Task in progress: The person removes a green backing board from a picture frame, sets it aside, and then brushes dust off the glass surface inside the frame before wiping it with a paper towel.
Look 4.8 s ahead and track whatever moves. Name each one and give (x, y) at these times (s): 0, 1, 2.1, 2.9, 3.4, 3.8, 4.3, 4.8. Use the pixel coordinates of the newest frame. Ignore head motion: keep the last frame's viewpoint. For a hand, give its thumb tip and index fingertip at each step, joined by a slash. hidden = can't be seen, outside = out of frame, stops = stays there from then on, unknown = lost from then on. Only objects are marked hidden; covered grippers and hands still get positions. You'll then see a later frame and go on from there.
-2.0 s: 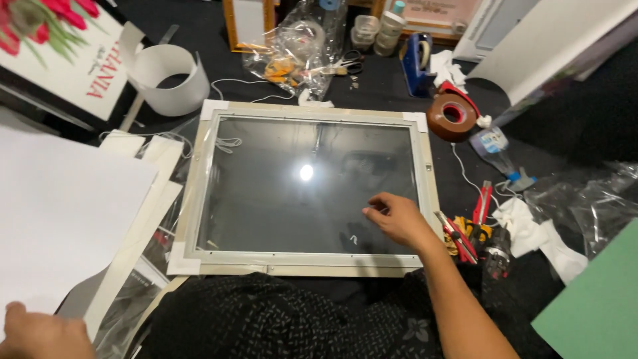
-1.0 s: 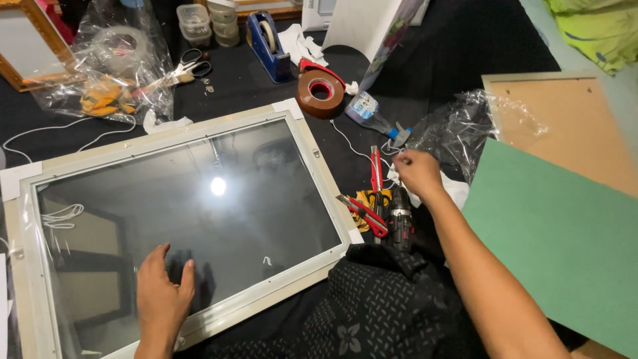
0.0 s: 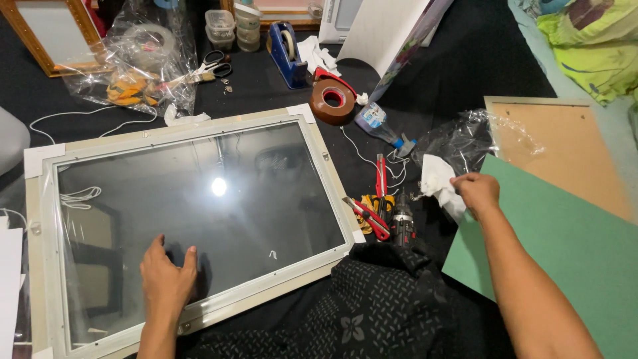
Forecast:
paintbrush with red handle: hidden hidden hidden (397, 275) (326, 273) (248, 270) (109, 266) (92, 280)
crumpled white paper towel: (441, 183) (389, 164) (389, 160) (380, 143) stops
left hand: (190, 249)/(159, 237) (191, 257)/(177, 244) (200, 259)/(161, 241) (234, 222)/(198, 196) (215, 235)/(188, 210) (20, 209)/outside (101, 262)/(52, 283) (58, 286)/(59, 286)
right hand: (453, 181)/(453, 182) (397, 198)/(404, 168) (396, 176)/(401, 166) (377, 266)/(379, 251) (401, 282)/(399, 273) unknown

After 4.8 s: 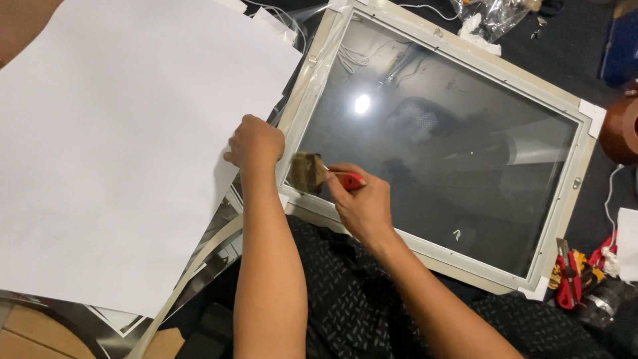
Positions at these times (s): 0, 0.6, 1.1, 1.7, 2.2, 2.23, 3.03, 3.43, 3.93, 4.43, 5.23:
paintbrush with red handle: (321, 175) (411, 187) (508, 226) (602, 236) (565, 235) (608, 224) (386, 148) (434, 172) (513, 211) (380, 216) (385, 92)
left hand: (264, 139)/(262, 137) (351, 90)/(311, 65) (437, 125)/(414, 86) (422, 127)/(396, 97) (427, 146)/(409, 117) (436, 161)/(419, 127) (357, 146)/(356, 120) (512, 203)/(503, 189) (446, 248)/(426, 219) (483, 264)/(485, 226) (495, 264)/(501, 228)
right hand: (327, 176)/(327, 174) (418, 189)/(412, 183) (519, 232)/(512, 221) (619, 232)/(610, 227) (580, 230)/(573, 223) (589, 226)/(579, 222) outside outside (508, 200)/(499, 198) (392, 209)/(380, 198) (394, 112)/(383, 116)

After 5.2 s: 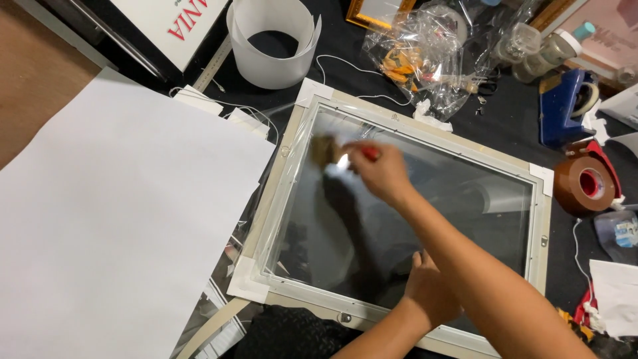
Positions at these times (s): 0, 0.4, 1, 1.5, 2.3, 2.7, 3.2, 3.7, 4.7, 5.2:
paintbrush with red handle: (337, 151) (360, 134) (402, 189) (498, 213) (489, 284) (524, 282) (484, 328) (571, 292) (537, 288) (484, 299)
left hand: (464, 294)/(464, 258) (462, 299)/(455, 264) (472, 291)/(454, 254) (461, 292)/(444, 249) (440, 250)/(423, 231) (446, 247)/(422, 228) (441, 248)/(417, 228) (440, 247)/(417, 229) (445, 249)/(420, 231) (444, 250)/(421, 232)
right hand: (349, 165)/(341, 169) (371, 132)/(365, 133) (430, 183)/(426, 174) (512, 224)/(510, 217) (509, 290)/(498, 281) (523, 292)/(515, 282) (512, 318)/(497, 306) (573, 295)/(567, 288) (559, 265)/(551, 271) (503, 293)/(491, 283)

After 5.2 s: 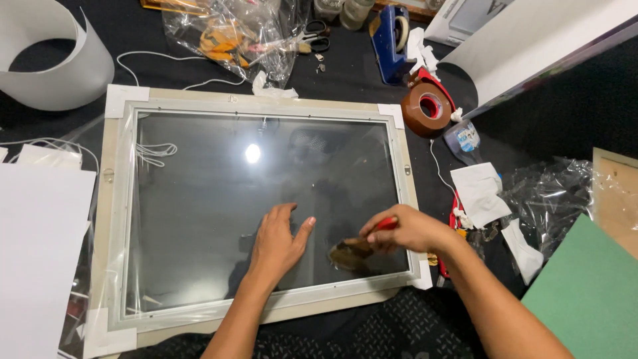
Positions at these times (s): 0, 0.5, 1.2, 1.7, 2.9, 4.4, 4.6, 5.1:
paintbrush with red handle: (359, 247) (410, 122) (405, 125) (399, 128) (214, 273) (254, 133) (369, 133) (405, 133)
left hand: (312, 218)/(295, 207) (313, 219)/(296, 208) (314, 219)/(300, 209) (316, 218)/(302, 207) (262, 213)/(274, 197) (255, 201)/(262, 197) (259, 195)/(267, 192) (267, 191)/(271, 191)
right hand: (369, 237)/(363, 230) (405, 136)/(404, 127) (405, 119)/(402, 118) (410, 112)/(410, 118) (221, 244)/(219, 250) (265, 121)/(273, 120) (384, 117)/(387, 121) (410, 110)/(413, 116)

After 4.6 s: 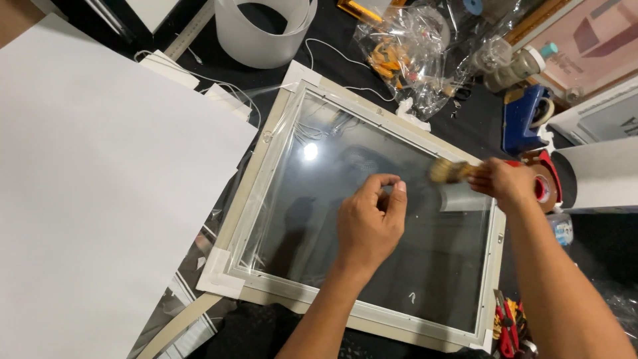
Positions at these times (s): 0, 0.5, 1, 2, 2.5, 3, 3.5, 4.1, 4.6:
paintbrush with red handle: (461, 172) (493, 185) (367, 137) (529, 179) (519, 180) (519, 173) (313, 182) (323, 239) (493, 291)
left hand: (398, 186)/(398, 186) (394, 185)/(390, 187) (395, 193)/(390, 192) (389, 194)/(386, 197) (390, 194)/(386, 196) (394, 196)/(390, 198) (370, 174)/(360, 162) (320, 137)/(315, 132) (338, 147)/(332, 144)
right hand: (483, 163)/(482, 168) (508, 167)/(507, 173) (390, 135)/(383, 133) (536, 180)/(533, 180) (530, 181)/(529, 179) (519, 175)/(519, 172) (360, 192)/(359, 190) (338, 247)/(331, 238) (508, 296)/(500, 290)

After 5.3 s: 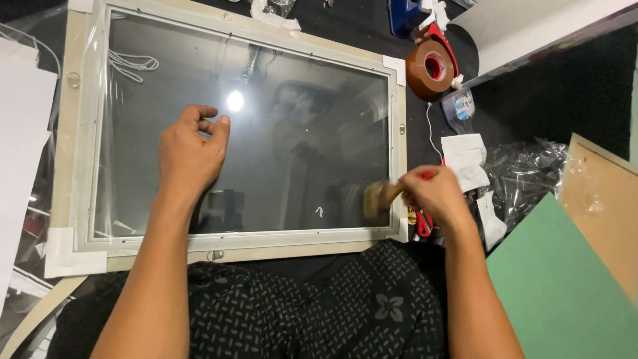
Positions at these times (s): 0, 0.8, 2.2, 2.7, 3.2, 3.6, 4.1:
paintbrush with red handle: (391, 193) (267, 208) (420, 138) (280, 159) (191, 207) (174, 66) (173, 61)
left hand: (221, 120)/(213, 118) (216, 112)/(198, 102) (224, 113)/(210, 108) (253, 142)/(230, 132) (235, 134)/(213, 118) (211, 134)/(182, 121) (227, 133)/(201, 121)
right hand: (406, 179)/(401, 182) (288, 216)/(280, 205) (415, 141)/(413, 135) (297, 159)/(292, 153) (234, 165)/(231, 166) (194, 67)/(195, 64) (199, 92)/(177, 66)

